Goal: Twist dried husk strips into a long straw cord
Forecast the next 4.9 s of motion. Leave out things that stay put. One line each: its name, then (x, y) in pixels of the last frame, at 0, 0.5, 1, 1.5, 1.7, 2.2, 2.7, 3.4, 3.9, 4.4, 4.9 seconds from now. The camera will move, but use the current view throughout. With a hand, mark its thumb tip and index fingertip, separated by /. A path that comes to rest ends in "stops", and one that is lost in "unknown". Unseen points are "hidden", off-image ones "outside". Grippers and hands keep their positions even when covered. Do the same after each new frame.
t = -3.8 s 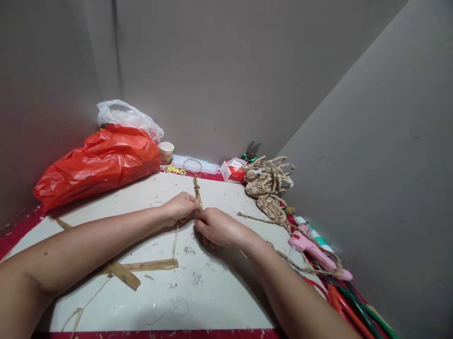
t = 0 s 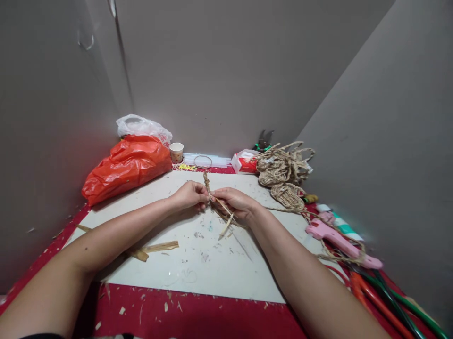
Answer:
left hand: (213, 199)/(210, 201) (207, 198)/(207, 202) (211, 195)/(208, 200) (210, 199)/(204, 202) (209, 199)/(204, 203) (208, 198)/(203, 199) (206, 195)/(202, 197) (204, 198)/(206, 203) (204, 205)/(208, 207) (202, 191)/(202, 196) (208, 200)/(201, 204)
right hand: (210, 195)/(215, 202) (208, 196)/(213, 202) (207, 197)/(212, 203) (209, 202)/(214, 209) (213, 204)/(216, 211) (203, 208)/(203, 215) (207, 185)/(214, 196) (203, 194)/(209, 203) (199, 197)/(209, 203) (203, 199)/(205, 201) (206, 203)/(208, 209)

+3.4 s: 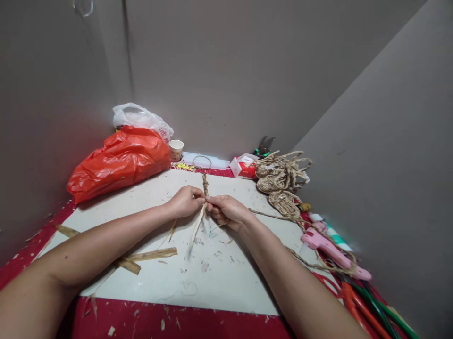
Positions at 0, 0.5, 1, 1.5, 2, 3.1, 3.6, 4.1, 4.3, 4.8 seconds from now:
twisted straw cord: (205, 189) (205, 189) (206, 190) (207, 191) (206, 191) (199, 193) (205, 190) (222, 253) (206, 197) (205, 200)
left hand: (206, 201)/(207, 207) (206, 209)/(210, 211) (205, 193)/(204, 199) (210, 204)/(203, 208) (209, 205)/(204, 211) (207, 207)/(205, 212) (205, 208)/(201, 213) (239, 239)/(234, 237) (399, 70)/(349, 142) (139, 263)/(141, 258)
right hand: (205, 198)/(212, 208) (201, 200)/(212, 207) (206, 202)/(207, 205) (208, 207)/(210, 213) (214, 208)/(215, 217) (199, 199)/(207, 212) (203, 200)/(211, 208) unknown

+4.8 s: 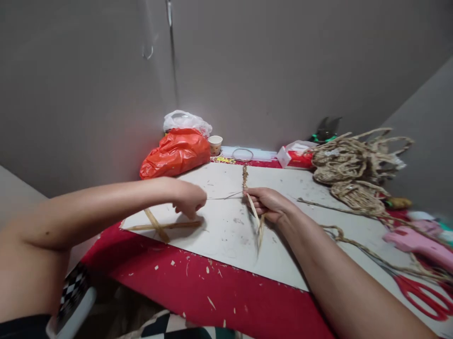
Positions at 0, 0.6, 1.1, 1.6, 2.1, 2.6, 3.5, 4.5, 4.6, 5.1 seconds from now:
twisted straw cord: (245, 184) (245, 182) (246, 181) (245, 179) (246, 178) (249, 173) (246, 176) (243, 177) (246, 175) (247, 174)
shorter dried husk strip: (171, 226) (183, 189) (188, 196) (193, 203) (197, 204) (212, 209) (217, 212) (224, 204) (228, 196) (195, 191)
longer dried husk strip: (156, 224) (154, 206) (165, 207) (177, 207) (164, 201) (154, 196) stops
left hand: (191, 220)/(192, 218) (179, 197)/(177, 193) (198, 177)/(199, 178) (199, 179)/(198, 179) (197, 177)/(193, 176) (245, 186)/(240, 182) (240, 184)/(237, 183) (241, 174)/(234, 172) (235, 156)/(227, 155) (187, 137)/(185, 134)
right hand: (242, 193)/(253, 196) (241, 193)/(252, 195) (244, 192)/(255, 193) (244, 188)/(250, 191) (243, 189)/(249, 192) (245, 184)/(252, 189) (244, 186)/(250, 191) (242, 189)/(252, 193) stops

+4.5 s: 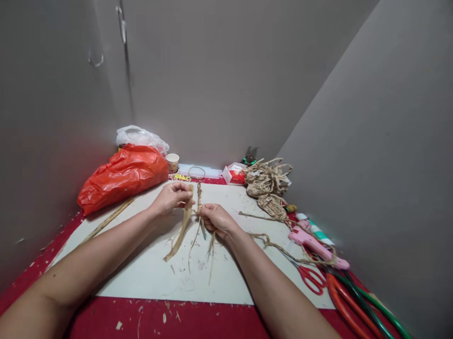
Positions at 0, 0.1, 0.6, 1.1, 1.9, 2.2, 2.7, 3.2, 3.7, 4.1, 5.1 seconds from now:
shorter dried husk strip: (183, 229) (185, 221) (153, 217) (123, 214) stops
left hand: (196, 198)/(190, 195) (190, 182)/(184, 180) (140, 160)/(139, 156) (205, 208)/(198, 204) (202, 204)/(197, 205) (200, 206)/(195, 207) (196, 207)/(199, 211) (197, 207)/(196, 212) (202, 206)/(201, 211) (203, 208)/(199, 213) (202, 207)/(197, 208)
right hand: (198, 211)/(207, 214) (198, 213)/(206, 215) (199, 212)/(204, 214) (202, 205)/(207, 207) (198, 208)/(203, 211) (198, 209)/(205, 212) (204, 209)/(208, 213) (203, 208)/(207, 210) (197, 212)/(205, 218) (207, 215)/(207, 218) (195, 218)/(200, 230)

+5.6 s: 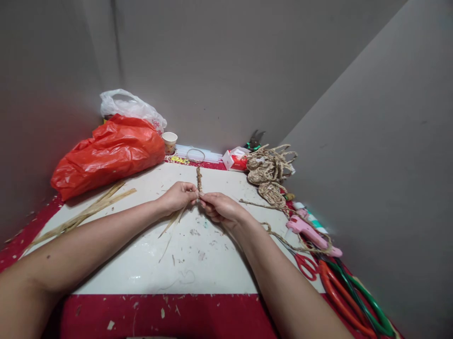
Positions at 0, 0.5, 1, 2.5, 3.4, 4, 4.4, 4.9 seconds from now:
left hand: (201, 197)/(199, 200) (196, 197)/(196, 203) (197, 207)/(201, 206) (200, 200)/(193, 204) (199, 200)/(187, 199) (200, 200)/(190, 201) (205, 202)/(190, 203) (204, 201)/(194, 205)
right hand: (197, 194)/(204, 206) (196, 198)/(198, 202) (193, 199)/(202, 203) (197, 204)/(194, 213) (201, 199)/(199, 205) (205, 197)/(202, 205) (206, 196)/(200, 203) (202, 184)/(199, 191)

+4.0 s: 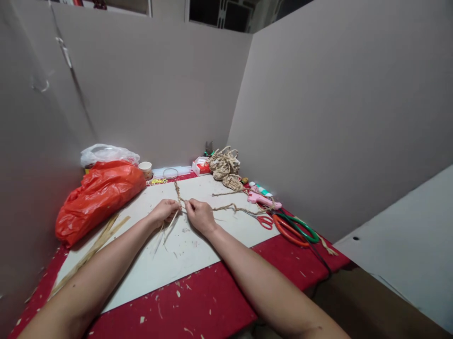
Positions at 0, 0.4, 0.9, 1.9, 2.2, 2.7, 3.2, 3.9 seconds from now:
left hand: (184, 206)/(178, 210) (187, 205)/(178, 211) (186, 205)/(181, 211) (185, 205)/(180, 210) (182, 210)/(182, 213) (182, 214)/(182, 212) (177, 209)/(178, 216) (129, 226)/(127, 224)
right hand: (187, 202)/(188, 210) (187, 201)/(185, 208) (182, 195)/(182, 200) (179, 206)/(186, 207) (179, 211)/(181, 212) (177, 212)/(181, 210) (179, 213)/(181, 214) (178, 210)/(183, 210)

